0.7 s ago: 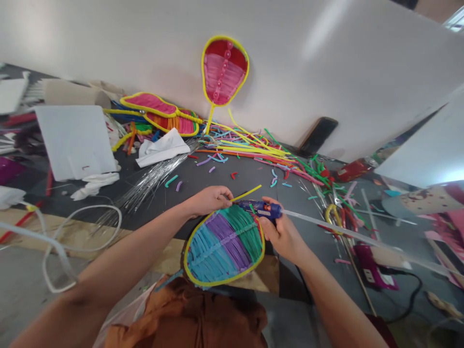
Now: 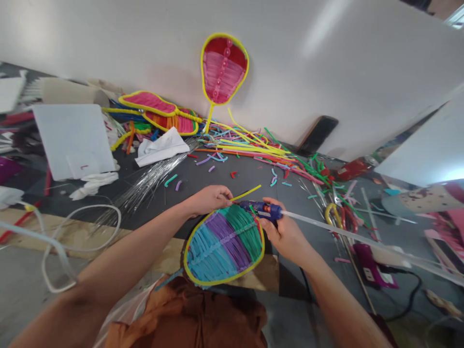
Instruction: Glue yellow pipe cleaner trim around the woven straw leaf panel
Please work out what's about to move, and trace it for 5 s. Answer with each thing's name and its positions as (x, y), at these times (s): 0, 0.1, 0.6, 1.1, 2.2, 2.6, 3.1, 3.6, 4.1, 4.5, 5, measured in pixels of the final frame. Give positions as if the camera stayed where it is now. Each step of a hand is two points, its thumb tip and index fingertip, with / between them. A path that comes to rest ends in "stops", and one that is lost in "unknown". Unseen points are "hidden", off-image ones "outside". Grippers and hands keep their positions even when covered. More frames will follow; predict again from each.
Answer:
blue hot glue gun: (268, 212) (269, 212) (271, 211) (308, 202) (313, 205) stops
left hand: (235, 205)/(233, 203) (235, 205)/(233, 203) (235, 205)/(233, 203) (236, 207)/(236, 204) (239, 204)/(236, 207) (239, 208)/(235, 213) (236, 194)/(231, 198) (239, 199)/(230, 208) (237, 200)/(230, 210) (237, 200)/(231, 205) (236, 196)/(232, 203)
right hand: (261, 217)/(261, 202) (262, 218)/(262, 203) (265, 217)/(264, 202) (310, 203)/(304, 186) (247, 207)/(242, 210) (242, 210)/(237, 211) (250, 204)/(244, 201) (243, 207)/(236, 205) (242, 207)/(234, 206) (246, 205)/(239, 203) (246, 205)/(242, 205)

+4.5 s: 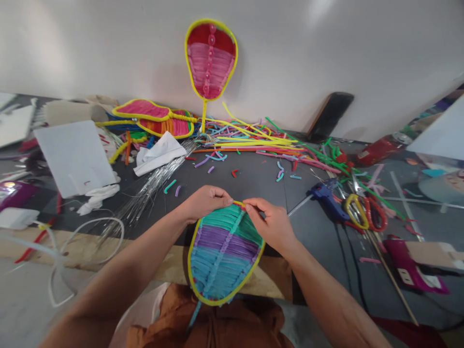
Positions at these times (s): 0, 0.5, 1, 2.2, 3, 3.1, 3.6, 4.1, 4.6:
teal, purple and blue woven leaf panel with yellow trim: (225, 250) (227, 249) (225, 254) (224, 261) (250, 226) (251, 225) (243, 251) (240, 251) (239, 252)
left hand: (237, 202)/(232, 208) (236, 198)/(232, 205) (234, 202)/(231, 209) (235, 209)/(232, 214) (232, 188)/(231, 198) (236, 198)/(233, 201) (254, 198)/(243, 208) (251, 197)/(242, 208) (248, 211)/(242, 208)
right hand: (247, 207)/(240, 205) (248, 207)/(244, 207) (243, 211)/(241, 213) (239, 213)/(237, 218) (271, 188)/(266, 193) (272, 188)/(267, 192) (256, 201)/(251, 207) (253, 203)/(248, 204) (252, 205)/(248, 207)

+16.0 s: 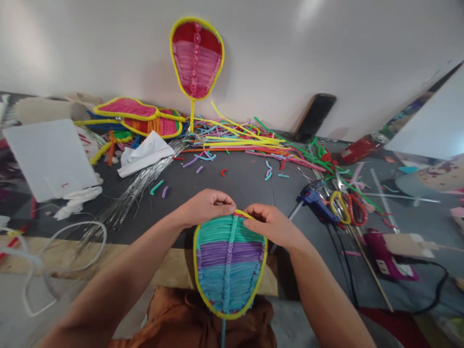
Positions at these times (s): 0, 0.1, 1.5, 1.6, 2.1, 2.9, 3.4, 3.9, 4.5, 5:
teal, purple and blue woven leaf panel with yellow trim: (230, 262) (230, 262) (239, 238) (240, 242) (241, 246) (243, 249) stops
left hand: (238, 209)/(236, 213) (238, 204)/(237, 210) (234, 215)/(238, 208) (236, 219)/(238, 213) (235, 221)/(238, 215) (235, 223)/(240, 218) (245, 205)/(243, 202) (247, 206)/(244, 206) stops
right hand: (242, 223)/(241, 222) (242, 222)/(243, 224) (256, 199)/(251, 195) (256, 198)/(251, 199) (253, 203)/(248, 204) (255, 208)/(250, 204) (251, 214)/(256, 219) (253, 214)/(263, 220) stops

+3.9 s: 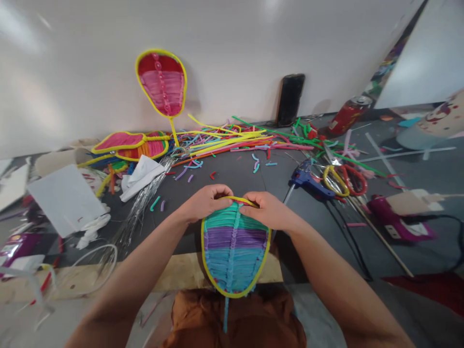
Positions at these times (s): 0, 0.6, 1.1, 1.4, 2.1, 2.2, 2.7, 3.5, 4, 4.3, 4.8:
teal, purple and blue woven leaf panel with yellow trim: (235, 246) (235, 245) (235, 245) (236, 244) (235, 246) (235, 246) (237, 244) (236, 244) (237, 246) (228, 236) (232, 199)
left hand: (233, 202)/(232, 203) (233, 203)/(233, 203) (233, 201)/(233, 203) (233, 201)/(233, 202) (233, 200)/(233, 202) (233, 201)/(233, 203) (236, 202)/(235, 202) (232, 206)/(232, 202) (231, 212)/(230, 208) (218, 201)/(218, 196) (209, 220)/(226, 207)
right hand: (240, 209)/(252, 212) (240, 209)/(251, 213) (240, 208)/(252, 212) (241, 208)/(251, 212) (241, 209)/(250, 212) (241, 210)/(249, 213) (242, 209)/(249, 212) (240, 200)/(243, 210) (239, 200)/(241, 210) (240, 208)/(241, 208) (253, 180)/(253, 180)

